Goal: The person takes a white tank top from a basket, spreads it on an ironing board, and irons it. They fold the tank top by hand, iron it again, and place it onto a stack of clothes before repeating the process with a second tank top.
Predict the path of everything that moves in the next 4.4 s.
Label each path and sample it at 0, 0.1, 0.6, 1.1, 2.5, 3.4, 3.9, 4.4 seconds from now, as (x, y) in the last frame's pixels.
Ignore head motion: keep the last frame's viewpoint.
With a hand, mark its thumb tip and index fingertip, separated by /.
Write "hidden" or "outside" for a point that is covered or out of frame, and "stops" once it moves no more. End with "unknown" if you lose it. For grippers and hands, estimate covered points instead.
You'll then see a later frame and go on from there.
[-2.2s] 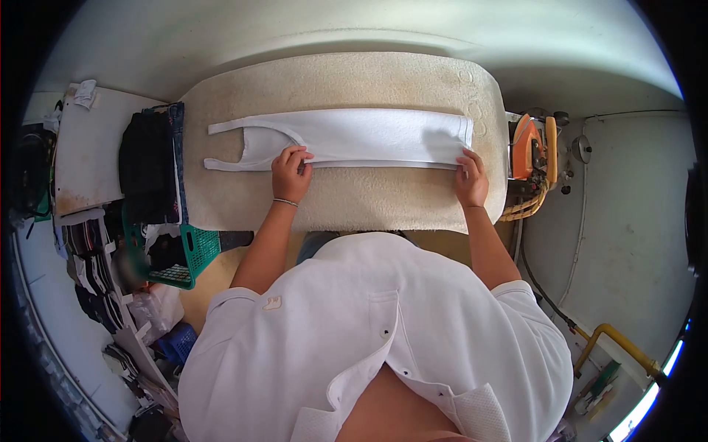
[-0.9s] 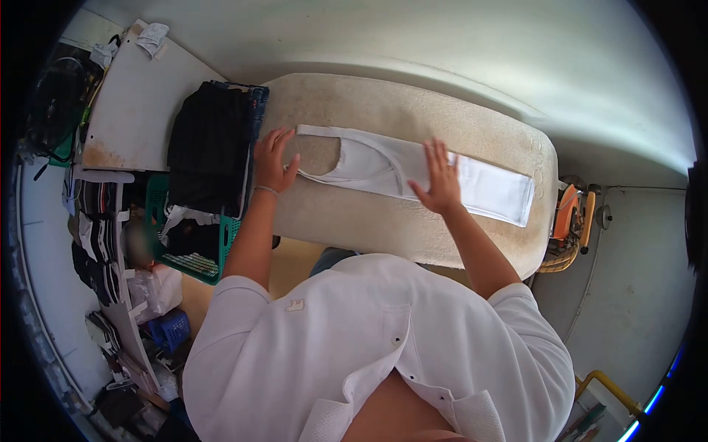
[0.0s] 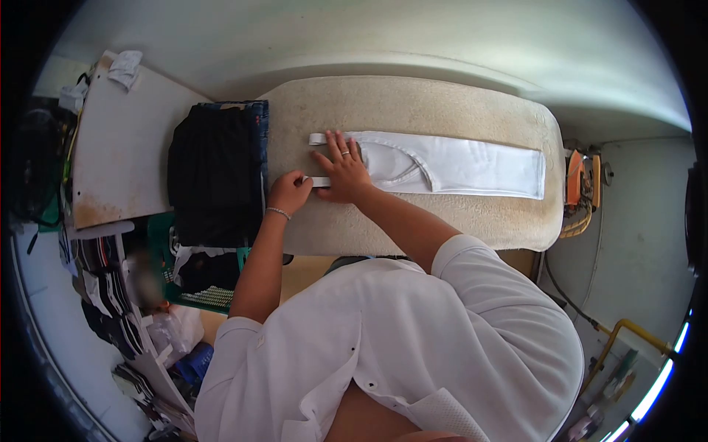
white tank top: (431, 164) (437, 165) (510, 170) (538, 169) (561, 171) (545, 181) (545, 181) (532, 178)
orange steam iron: (580, 179) (580, 179) (580, 179) (580, 179) (581, 178) (485, 175) (556, 176) (567, 197)
left hand: (309, 178)/(302, 180) (309, 179)/(305, 183) (381, 163)/(378, 141) (490, 187)/(487, 140) (532, 185)/(531, 142) (382, 213)/(359, 182) (381, 221)/(369, 197) (452, 173)/(441, 164)
right hand: (321, 186)/(314, 146) (320, 184)/(316, 142) (429, 174)/(432, 112) (554, 179)/(546, 156) (590, 180)/(595, 172) (479, 161)/(479, 152) (564, 168)/(563, 166) (576, 191)/(576, 188)

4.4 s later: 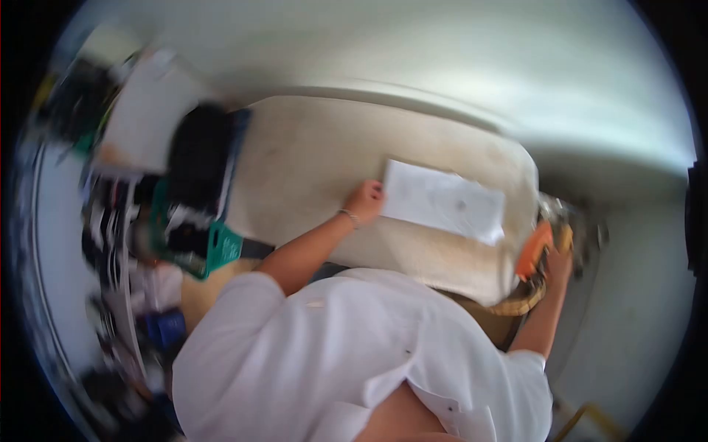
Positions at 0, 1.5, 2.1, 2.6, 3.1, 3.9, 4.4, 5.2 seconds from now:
white tank top: (442, 201) (168, 173) (189, 159) (186, 167) (202, 161) stops
orange steam iron: (540, 250) hidden hidden hidden hidden (554, 229) stops
white tank top: (186, 220) (186, 220) (186, 220) (186, 220) (178, 221) (195, 216) (168, 248) (300, 355)
left hand: (384, 194)/(378, 184) (184, 210)/(181, 207) (204, 208)/(196, 212) (195, 212)/(177, 201) (191, 228)/(184, 217) (180, 210)/(176, 209) (172, 250)/(171, 245) (267, 363)/(257, 343)
right hand: (554, 246)/(555, 243) (206, 91)/(207, 85) (218, 105)/(214, 95) (197, 123)/(191, 105) (239, 148)/(249, 125) (256, 240)/(259, 209) (209, 240)/(225, 226) (326, 391)/(334, 385)

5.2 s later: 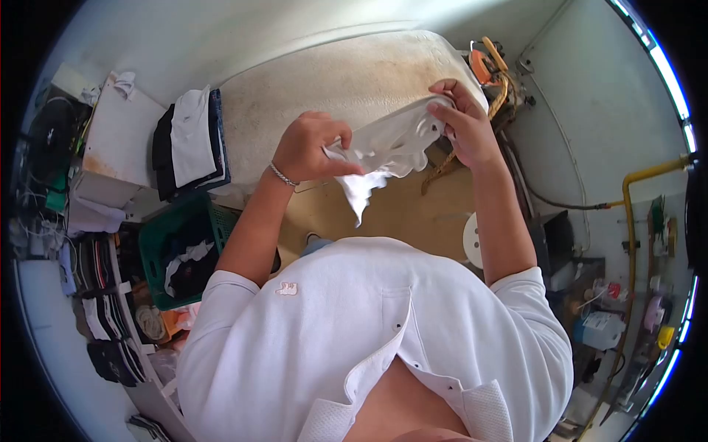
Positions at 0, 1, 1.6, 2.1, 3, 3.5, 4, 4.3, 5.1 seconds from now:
white tank top: (385, 146) (291, 183) (280, 163) (326, 164) (293, 90) (343, 105) (338, 106) (337, 111) (318, 152)
left hand: (362, 166)/(341, 143) (242, 86)/(258, 94) (249, 142)/(251, 137) (310, 142)/(324, 138) (217, 108)/(234, 94) (306, 111)/(303, 107) (293, 128)/(284, 126) (289, 137)/(279, 137) (238, 173)/(231, 171)
right hand: (432, 103)/(432, 91) (335, 215)/(335, 201) (304, 159)/(307, 103) (337, 137)/(318, 132) (477, 40)/(441, 35) (381, 91)/(391, 87) (388, 97)/(382, 97) (384, 108)/(381, 106) (406, 130)/(405, 124)

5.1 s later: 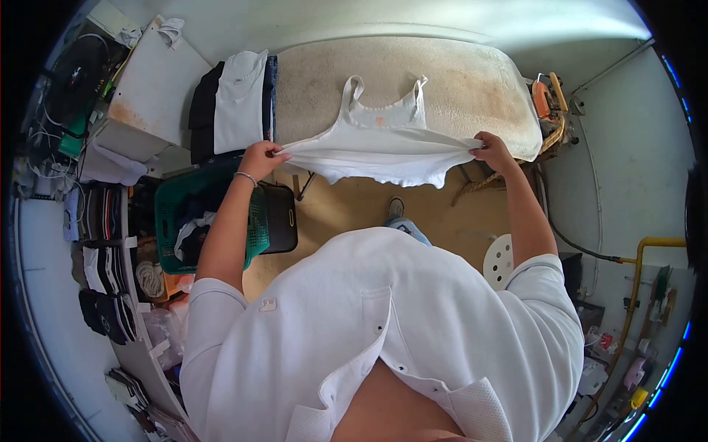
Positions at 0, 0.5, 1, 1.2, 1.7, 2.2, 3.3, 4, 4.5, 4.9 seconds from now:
white tank top: (379, 149) (368, 165) (362, 179) (363, 172) (421, 110) (505, 69) (485, 85) (480, 94) (463, 74) (420, 78)
left hand: (289, 153)/(281, 148) (258, 163)/(253, 157) (236, 169)/(232, 161) (218, 155)/(218, 150) (231, 29)/(242, 26) outside (410, 16)/(410, 18) (482, 67)/(482, 60) (359, 41)/(359, 40) (302, 56)/(308, 51)
right hand: (469, 149)/(469, 142) (480, 163)/(481, 163) (485, 162)/(489, 160) (510, 147)/(514, 141) (617, 132)/(619, 112) (632, 135)/(635, 133) (470, 154)/(470, 148) (503, 119)/(509, 115) (386, 112)/(380, 106) (315, 129)/(309, 126)

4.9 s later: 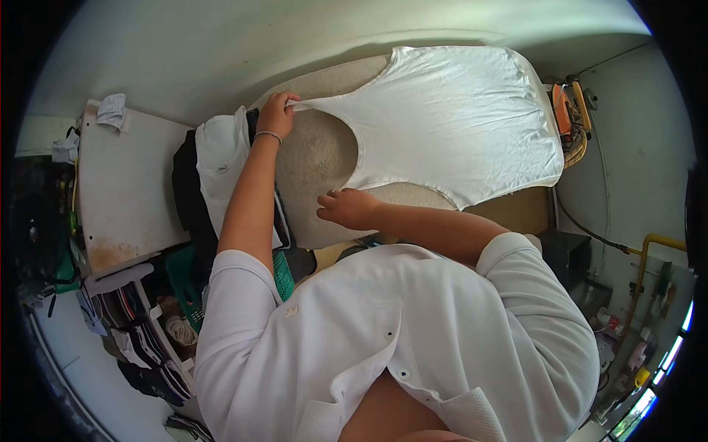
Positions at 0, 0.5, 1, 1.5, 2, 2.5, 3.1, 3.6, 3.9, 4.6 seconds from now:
white tank top: (448, 127) (425, 134) (437, 134) (442, 137) (456, 134) (465, 124) (480, 128) (472, 127) (463, 130) (433, 119)
left hand: (290, 104)/(296, 95) (312, 178)/(310, 166) (316, 190)/(315, 193) (310, 179)/(300, 179) (348, 201)/(350, 177) (447, 216)/(451, 202) (446, 217)/(449, 211) (467, 180)/(462, 156) (422, 182)/(410, 160) (303, 173)/(295, 157)
right hand: (334, 214)/(326, 211) (371, 187)/(361, 177) (433, 193)/(430, 183) (442, 200)/(435, 186) (443, 207)/(440, 195) (553, 166)/(556, 168) (554, 172)/(560, 175) (537, 158)/(543, 144) (526, 151)/(538, 134) (375, 194)/(352, 169)

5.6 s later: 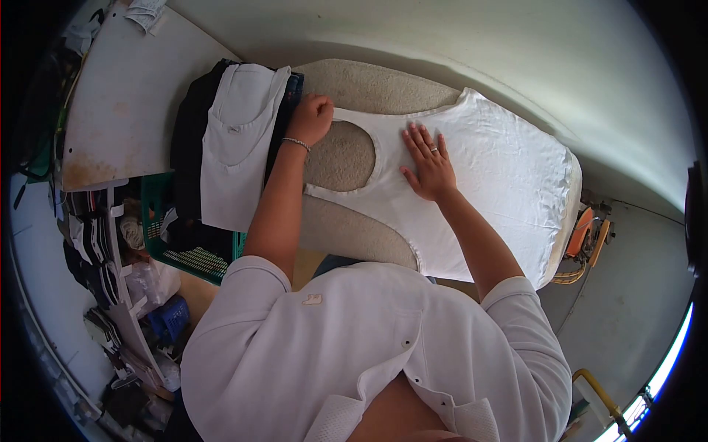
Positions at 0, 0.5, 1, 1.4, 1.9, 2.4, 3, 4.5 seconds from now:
white tank top: (465, 182) (467, 185) (467, 187) (461, 189) (464, 189) (466, 191) (488, 190) (490, 204)
left hand: (329, 102)/(330, 104) (331, 96)/(318, 104) (341, 86)/(323, 100) (331, 97)/(326, 95) (361, 108)/(361, 85) (435, 102)/(429, 82) (474, 79)/(461, 69) (466, 296)/(496, 284)
right hand: (404, 164)/(408, 129) (401, 161)/(404, 127) (399, 148)/(399, 119) (401, 114)/(400, 111) (388, 143)/(389, 123) (533, 158)/(542, 150) (563, 134)/(564, 132) (537, 245)/(552, 240)

